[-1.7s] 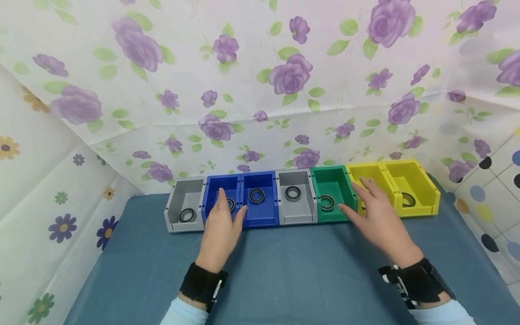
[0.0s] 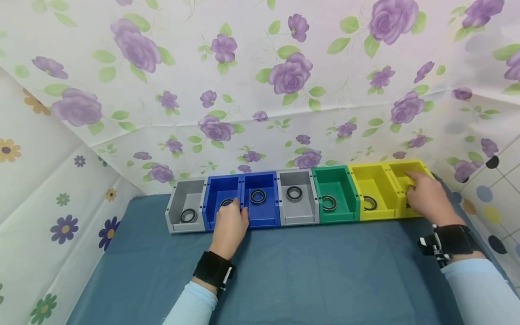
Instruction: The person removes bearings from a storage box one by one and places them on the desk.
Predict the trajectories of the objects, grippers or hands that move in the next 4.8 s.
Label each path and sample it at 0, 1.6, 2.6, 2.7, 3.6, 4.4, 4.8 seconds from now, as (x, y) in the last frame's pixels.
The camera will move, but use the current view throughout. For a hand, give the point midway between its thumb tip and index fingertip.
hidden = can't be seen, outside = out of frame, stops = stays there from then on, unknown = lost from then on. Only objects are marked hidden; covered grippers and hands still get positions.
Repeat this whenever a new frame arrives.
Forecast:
black and silver ring bearing: hidden hidden (410, 179) (407, 182) (387, 216) (379, 230) (379, 233)

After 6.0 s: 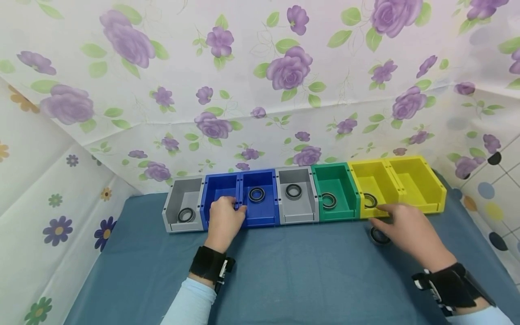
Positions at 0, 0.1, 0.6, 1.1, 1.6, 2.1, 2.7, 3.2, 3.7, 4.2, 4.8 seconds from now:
black and silver ring bearing: (369, 200) (369, 200) (369, 200) (369, 200) (369, 199) (368, 198) (368, 196) (369, 195) (373, 186) (374, 182) (369, 184)
right hand: (366, 214) (368, 208) (365, 194) (361, 192) (358, 193) (358, 194) (361, 196) (362, 201) (360, 191) (361, 183) (356, 183)

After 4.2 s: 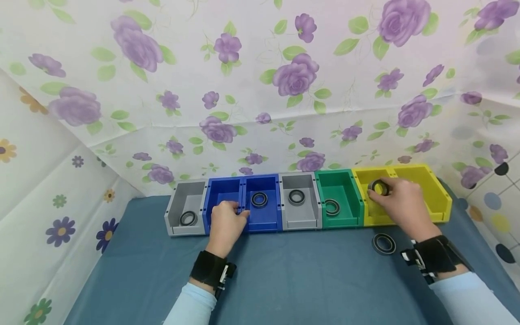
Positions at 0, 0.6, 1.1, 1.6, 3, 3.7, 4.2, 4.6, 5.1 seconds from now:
black and silver ring bearing: (379, 189) (374, 191) (367, 207) (362, 231) (357, 243) stops
right hand: (365, 190) (360, 190) (354, 206) (349, 228) (345, 240) (338, 219) (330, 200) (326, 196) (323, 199)

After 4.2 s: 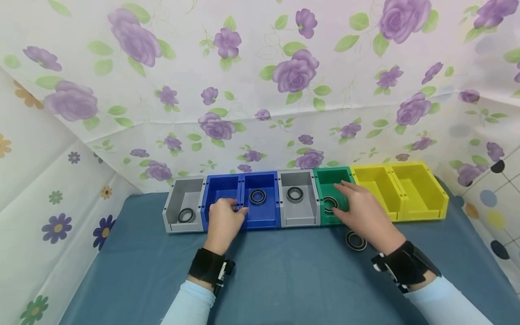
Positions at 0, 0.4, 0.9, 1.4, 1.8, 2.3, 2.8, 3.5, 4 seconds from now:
right hand: (329, 197) (325, 194) (322, 196) (320, 198) (322, 204) (324, 206) (323, 207) (324, 206) (328, 195)

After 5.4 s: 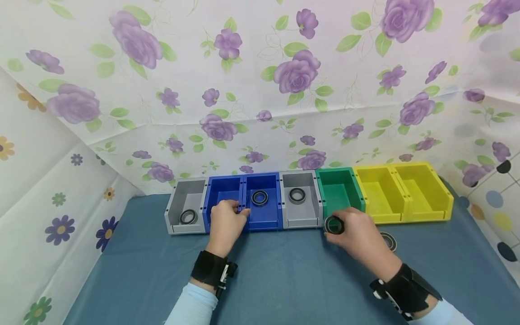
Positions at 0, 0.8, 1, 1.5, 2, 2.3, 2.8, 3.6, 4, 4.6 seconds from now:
black and silver ring bearing: (334, 226) (329, 242) stops
left hand: (243, 205) (243, 205) (243, 205) (243, 205) (244, 206) (243, 205) (243, 205) (244, 209) (259, 191) (297, 186)
right hand: (324, 223) (321, 242) (322, 243) (320, 239) (347, 184) (354, 181) (354, 189) (356, 197) stops

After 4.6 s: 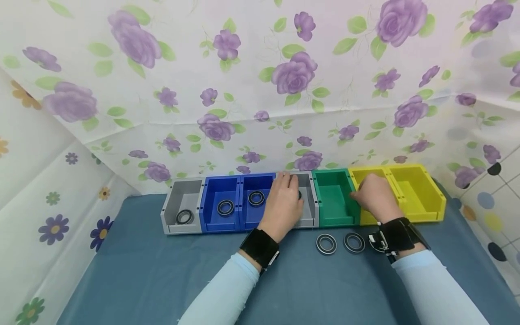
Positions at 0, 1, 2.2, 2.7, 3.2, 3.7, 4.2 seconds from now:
black and silver ring bearing: (299, 195) (295, 192) hidden (298, 191) (294, 196) (294, 211) (292, 226)
left hand: (294, 186) (305, 196) (301, 203) (302, 193) (295, 193) (295, 208) (294, 223)

